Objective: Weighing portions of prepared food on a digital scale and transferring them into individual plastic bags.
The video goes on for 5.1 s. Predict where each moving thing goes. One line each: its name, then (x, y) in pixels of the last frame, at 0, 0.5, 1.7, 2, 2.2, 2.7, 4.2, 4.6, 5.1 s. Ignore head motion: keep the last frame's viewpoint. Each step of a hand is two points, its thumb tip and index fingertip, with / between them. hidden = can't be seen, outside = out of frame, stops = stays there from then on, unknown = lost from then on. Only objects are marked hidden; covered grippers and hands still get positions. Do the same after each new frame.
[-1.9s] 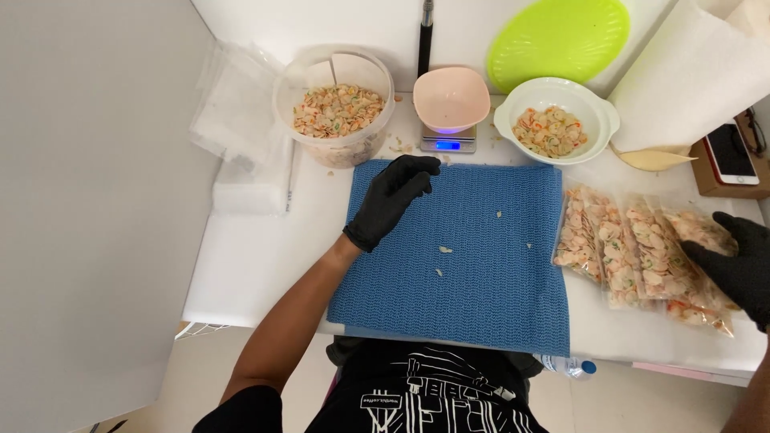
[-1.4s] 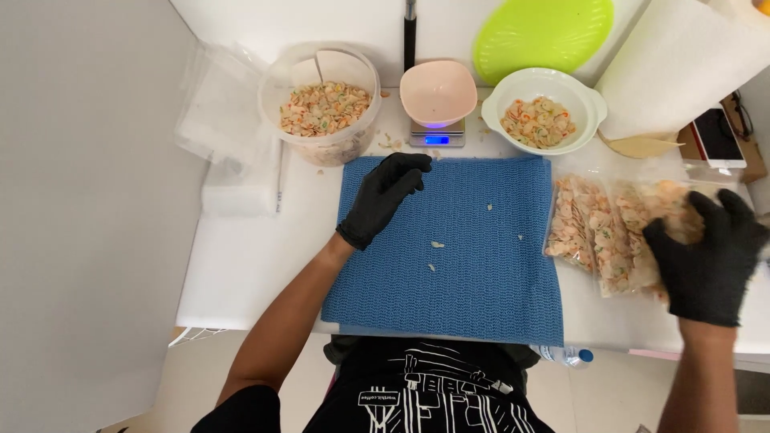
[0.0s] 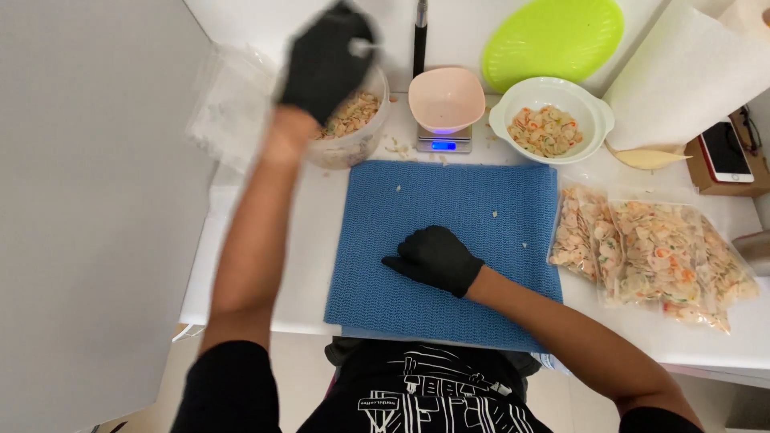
handful of food flakes: hidden hidden (340, 92) (340, 92) (342, 90) (339, 91) (453, 93) (443, 111) (443, 111)
left hand: (377, 55)/(369, 43) (360, 141)/(354, 96) (342, 109)/(344, 100) (343, 110)/(342, 101) (345, 107)/(343, 98) (347, 108)/(340, 100) (466, 103)/(466, 80) (450, 90)/(461, 79) (374, 132)/(364, 93)

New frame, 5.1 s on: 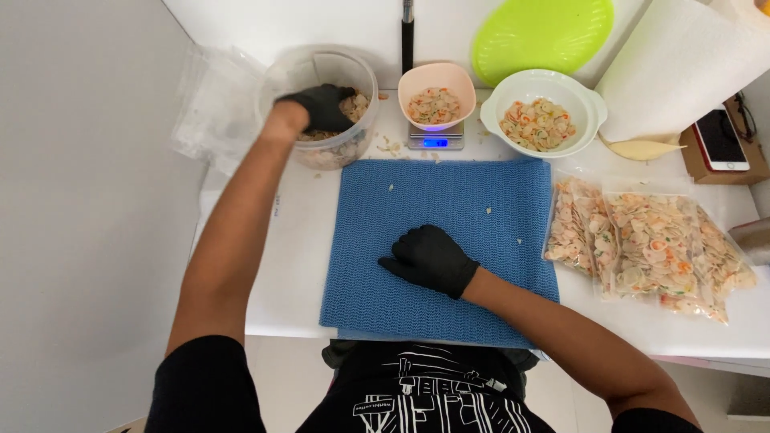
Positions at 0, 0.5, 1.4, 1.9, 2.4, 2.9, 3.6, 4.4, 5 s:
handful of food flakes: hidden (348, 102) (327, 83) (327, 82) (322, 61) (443, 44) (437, 101) hidden hidden
left hand: (363, 130)/(352, 91) (356, 130)/(350, 90) (336, 101)/(334, 76) (339, 98)/(327, 94) (336, 78)/(326, 74) (456, 57)/(448, 48) (440, 73)/(448, 71) (381, 54)/(385, 46) (356, 132)/(352, 100)

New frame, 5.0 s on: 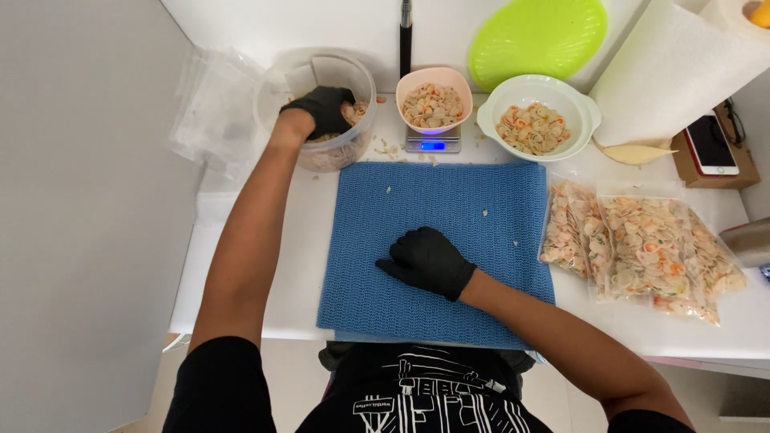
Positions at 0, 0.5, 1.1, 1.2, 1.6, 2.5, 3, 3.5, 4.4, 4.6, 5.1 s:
handful of food flakes: (349, 111) (335, 94) (329, 86) (325, 83) (322, 81) (435, 80) hidden hidden hidden hidden hidden
left hand: (354, 134)/(350, 102) (348, 115)/(342, 98) (344, 103)/(331, 91) (341, 100)/(329, 89) (333, 96)/(328, 87) (451, 85)/(443, 80) (447, 81)/(442, 75) (426, 72)/(417, 66) (417, 163)/(414, 157) (416, 164)/(412, 159) (413, 159)/(410, 151)
right hand: (380, 264)/(402, 266) (378, 267)/(404, 269) (379, 263)/(401, 267) (379, 263)/(401, 267) (379, 263)/(401, 266) (380, 265)/(400, 269) (379, 265)/(398, 265) (380, 264)/(399, 266) (381, 258)/(399, 262) (386, 258)/(402, 260) (452, 134)/(452, 118)

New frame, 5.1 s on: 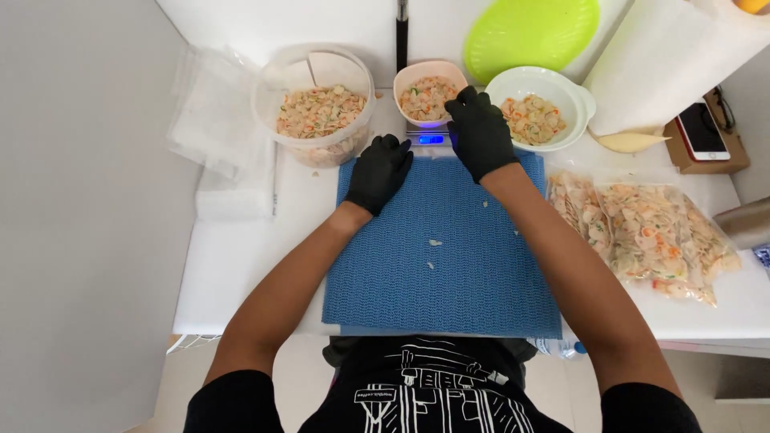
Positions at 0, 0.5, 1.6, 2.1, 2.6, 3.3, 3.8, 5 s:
small pink bowl: (430, 94) (429, 96) (436, 166) stops
empty clear plastic bag: hidden hidden (210, 110) (207, 104) (284, 103) (384, 207) (377, 199) (373, 205)
left hand: (413, 155)/(410, 148) (410, 156)/(410, 144) (237, 76)/(221, 70) (221, 51)/(215, 49) (185, 16)/(184, 3) (416, 149)/(433, 132) (398, 195)/(426, 140) (396, 185)/(428, 151)
right hand: (450, 129)/(451, 113) (446, 127)/(445, 129) (458, 203)/(442, 195) (458, 202)/(443, 195) (428, 165)/(433, 115) (425, 191)/(421, 178) (419, 172)/(429, 161) (410, 183)/(416, 174)

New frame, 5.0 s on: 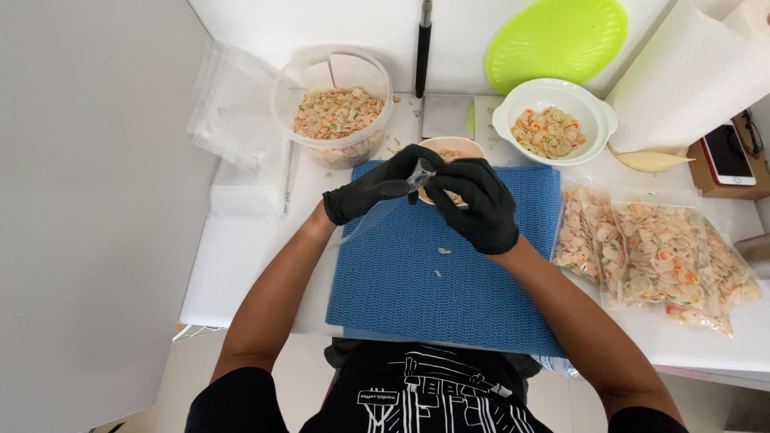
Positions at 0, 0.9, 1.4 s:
empty clear plastic bag: (385, 204) (408, 195) (371, 214)
left hand: (409, 186)/(444, 154) (382, 219)/(412, 150) (406, 234)/(430, 185)
right hand: (423, 186)/(430, 176) (436, 188)/(442, 198) (412, 232)/(403, 222)

